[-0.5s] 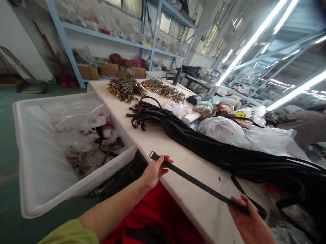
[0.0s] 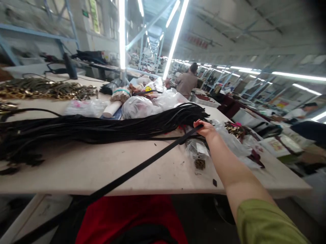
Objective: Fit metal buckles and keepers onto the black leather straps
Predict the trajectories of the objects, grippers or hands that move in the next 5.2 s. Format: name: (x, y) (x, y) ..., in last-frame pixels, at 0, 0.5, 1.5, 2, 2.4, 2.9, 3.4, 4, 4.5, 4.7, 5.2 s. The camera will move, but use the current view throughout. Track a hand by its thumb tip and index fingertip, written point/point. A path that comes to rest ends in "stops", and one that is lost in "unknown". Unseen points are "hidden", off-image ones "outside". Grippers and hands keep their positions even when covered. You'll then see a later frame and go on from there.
black leather strap with buckle: (130, 174) (168, 204) (172, 189) (169, 192) (166, 195) (162, 198) (161, 200) (161, 203) stops
right hand: (200, 119)/(199, 120) (168, 172)/(165, 182) (198, 156)/(198, 157) (189, 156)/(191, 154) (197, 160)/(195, 161) (198, 163)/(197, 164) (202, 163)/(202, 165) (199, 172)/(200, 173) (201, 168)/(200, 167) (201, 166)/(199, 167) (203, 160)/(202, 164)

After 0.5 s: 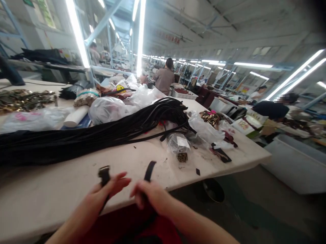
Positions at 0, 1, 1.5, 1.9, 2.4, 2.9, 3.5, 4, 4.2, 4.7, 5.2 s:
black leather strap with buckle: (140, 220) (149, 197) (145, 202) (141, 207) (136, 213) (136, 213) (137, 218) stops
left hand: (127, 174)/(132, 174) (146, 178)/(144, 183) unknown
right hand: (140, 181)/(136, 193) (179, 151)/(180, 152) (171, 152)/(173, 149) (178, 156)/(177, 157) (179, 158)/(179, 160) (183, 158)/(183, 159) (182, 167)/(182, 167) (183, 162)/(182, 161) (182, 161)/(181, 161) (183, 154)/(184, 158) (184, 153)/(184, 155)

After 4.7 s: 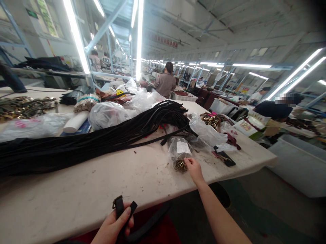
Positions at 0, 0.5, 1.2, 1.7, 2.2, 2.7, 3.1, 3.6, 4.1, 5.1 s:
black leather strap with buckle: (137, 231) (137, 231) (129, 223) (128, 222) (132, 222) (143, 221) (145, 221) (125, 209) (122, 219) outside
small metal keeper ring: hidden (184, 161) (136, 188) (131, 192) (130, 193) (145, 197) (183, 164) (141, 196) (126, 202) hidden
small metal keeper ring: hidden hidden (137, 187) (134, 191) (146, 179) (147, 198) (181, 162) hidden hidden hidden
left hand: (133, 205)/(132, 205) (134, 206)/(133, 205) (136, 189)/(134, 192) (132, 190)/(129, 193) (132, 192)/(131, 198) (148, 198)/(147, 205) (143, 198)/(143, 197) (132, 199)/(135, 203) (125, 198)/(128, 193) (129, 194)/(133, 183)
right hand: (185, 159)/(185, 163) (185, 157)/(185, 159) (138, 188)/(140, 184) (134, 193)/(136, 189) (152, 178)/(152, 177) (148, 201)/(147, 205) (184, 163)/(183, 163) (141, 191)/(137, 185) (130, 203)/(121, 199) (146, 185)/(142, 195)

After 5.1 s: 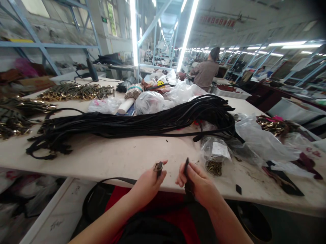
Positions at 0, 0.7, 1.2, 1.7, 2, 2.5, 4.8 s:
black leather strap with buckle: (110, 181) (104, 180) (102, 181) (99, 181) (102, 181) (102, 188) hidden
left hand: (165, 170)/(167, 163) (158, 175)/(166, 161) (159, 175)/(164, 163) (158, 178)/(162, 173) (161, 180)/(161, 178) (166, 191)/(160, 192) (100, 153)/(102, 151)
right hand: (183, 168)/(177, 175) (169, 177)/(171, 188) (168, 174)/(168, 184) (165, 176)/(163, 181) (169, 178)/(165, 178) (180, 193)/(173, 189) unknown

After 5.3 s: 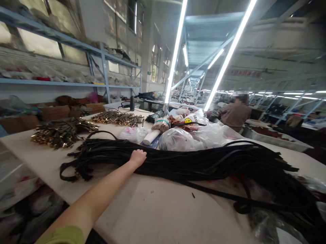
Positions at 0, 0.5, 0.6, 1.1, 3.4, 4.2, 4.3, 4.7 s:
black leather strap with buckle: (146, 154) (191, 174) (194, 195) (206, 239) outside outside outside outside
left hand: (148, 156)/(145, 155) (182, 185)/(181, 180) (189, 233)/(191, 221) (138, 175)/(139, 175) outside outside outside outside

